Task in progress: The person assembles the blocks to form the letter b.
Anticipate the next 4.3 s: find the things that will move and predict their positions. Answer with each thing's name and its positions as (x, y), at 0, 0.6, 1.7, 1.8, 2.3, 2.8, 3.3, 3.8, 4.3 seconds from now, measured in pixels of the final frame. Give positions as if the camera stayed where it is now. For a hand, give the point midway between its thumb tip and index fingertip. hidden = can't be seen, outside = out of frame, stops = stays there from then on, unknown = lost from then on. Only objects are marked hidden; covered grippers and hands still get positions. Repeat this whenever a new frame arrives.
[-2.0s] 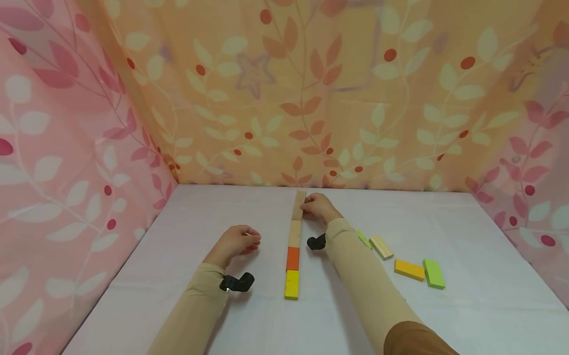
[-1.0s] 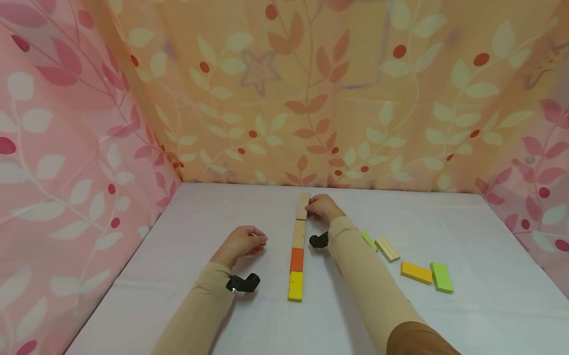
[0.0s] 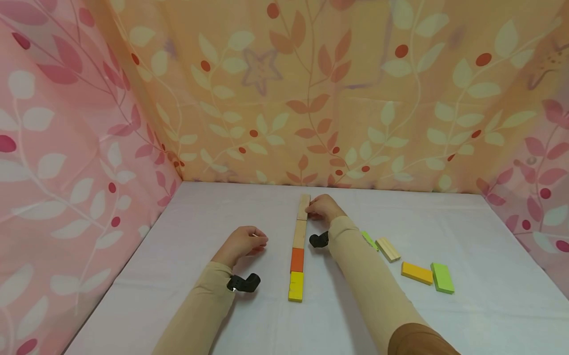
left hand: (265, 242) (265, 242) (270, 241) (272, 240) (285, 234) (301, 229) (327, 230) (351, 236) (366, 242)
right hand: (306, 210) (307, 209) (306, 203) (309, 202) (324, 199) (353, 202) (380, 218) (401, 233) (415, 252)

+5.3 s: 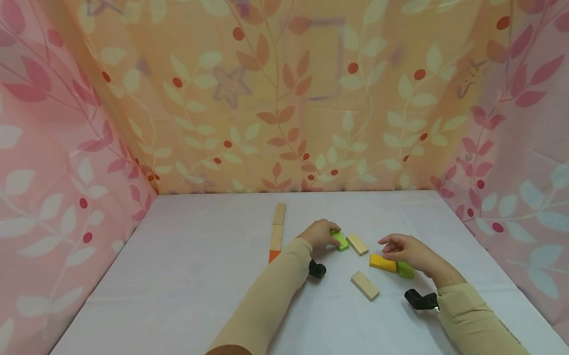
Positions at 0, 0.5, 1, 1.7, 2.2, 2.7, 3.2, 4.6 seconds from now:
light green block: (340, 241) (339, 242) (339, 243) (339, 242) (332, 240) (318, 239) (302, 237) (295, 236)
left hand: (341, 240) (339, 241) (335, 246) (337, 245) (328, 242) (313, 240) (298, 238) (291, 233)
right hand: (381, 251) (383, 250) (383, 250) (383, 254) (377, 257) (379, 264) stops

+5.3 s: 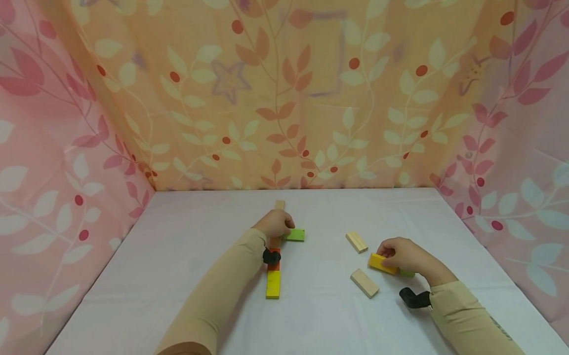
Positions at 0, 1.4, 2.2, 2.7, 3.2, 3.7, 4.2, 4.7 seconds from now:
yellow-orange block: (382, 263) (378, 261) (345, 248) (328, 245) (319, 246) (314, 244) stops
left hand: (290, 233) (288, 236) (285, 230) (280, 226) (277, 228) (275, 229) (276, 230) (290, 232)
right hand: (381, 263) (376, 260) (344, 246) (327, 241) (316, 242) stops

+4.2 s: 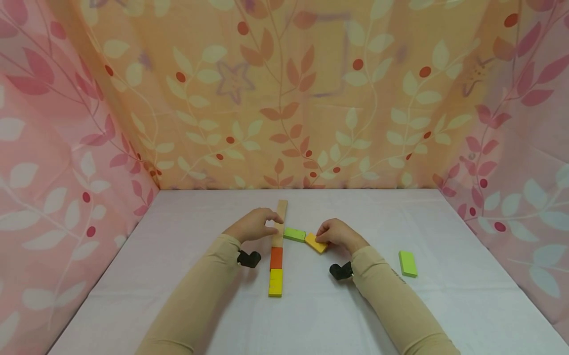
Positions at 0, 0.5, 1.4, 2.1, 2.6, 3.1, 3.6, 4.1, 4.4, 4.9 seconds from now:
plain wooden block: (367, 283) (367, 283) (367, 283) (367, 283) (369, 282) (373, 285) (370, 283) (351, 274) (339, 270) (329, 267)
left hand: (278, 229) (293, 231) (331, 250) (354, 275) (365, 285) (372, 289) (366, 287) (350, 279) (337, 273) (327, 269)
right hand: (316, 240) (318, 239) (354, 225) (382, 228) (400, 234) (410, 242) (412, 248) (415, 251) stops

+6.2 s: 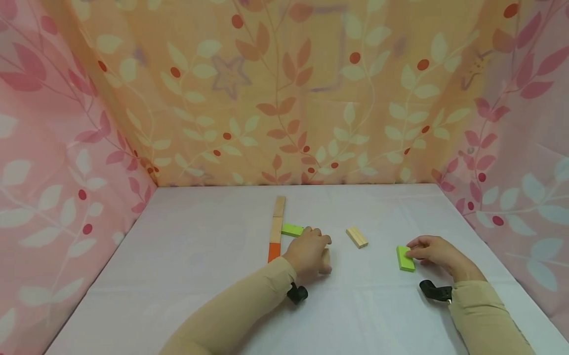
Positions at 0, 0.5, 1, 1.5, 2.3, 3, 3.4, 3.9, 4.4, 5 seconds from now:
plain wooden block: (357, 237) (357, 237) (358, 236) (359, 236) (360, 238) (359, 243) (358, 234) (353, 222) (348, 218) (337, 218)
light green block: (405, 258) (405, 258) (405, 258) (406, 259) (402, 260) (378, 266) (363, 271) (334, 290) (311, 293) (299, 290)
left hand: (330, 259) (349, 241) (353, 240) (355, 241) (358, 240) (352, 242) (349, 238) (347, 227) (342, 223) (331, 224)
right hand: (407, 253) (407, 254) (407, 254) (405, 258) (401, 261) (377, 268) (362, 273) (334, 291) (312, 293) (304, 291)

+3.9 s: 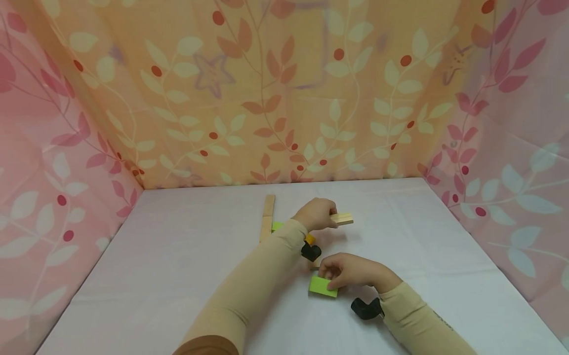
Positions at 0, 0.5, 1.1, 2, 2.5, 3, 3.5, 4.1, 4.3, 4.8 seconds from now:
plain wooden block: (341, 219) (336, 214) (325, 215) (293, 223) (284, 228) (279, 237) (280, 245) (280, 247) (282, 249) (295, 259)
light green block: (324, 287) (301, 290) (289, 288) (287, 288) (285, 288) (283, 288) stops
left hand: (336, 224) (331, 220) (320, 221) (290, 229) (281, 235) (275, 243) (275, 251) (275, 253) (277, 255) (289, 265)
right hand: (323, 287) (302, 291) (294, 289) (291, 288) (288, 288) (288, 288) (289, 290) (290, 291) (297, 283) (320, 250)

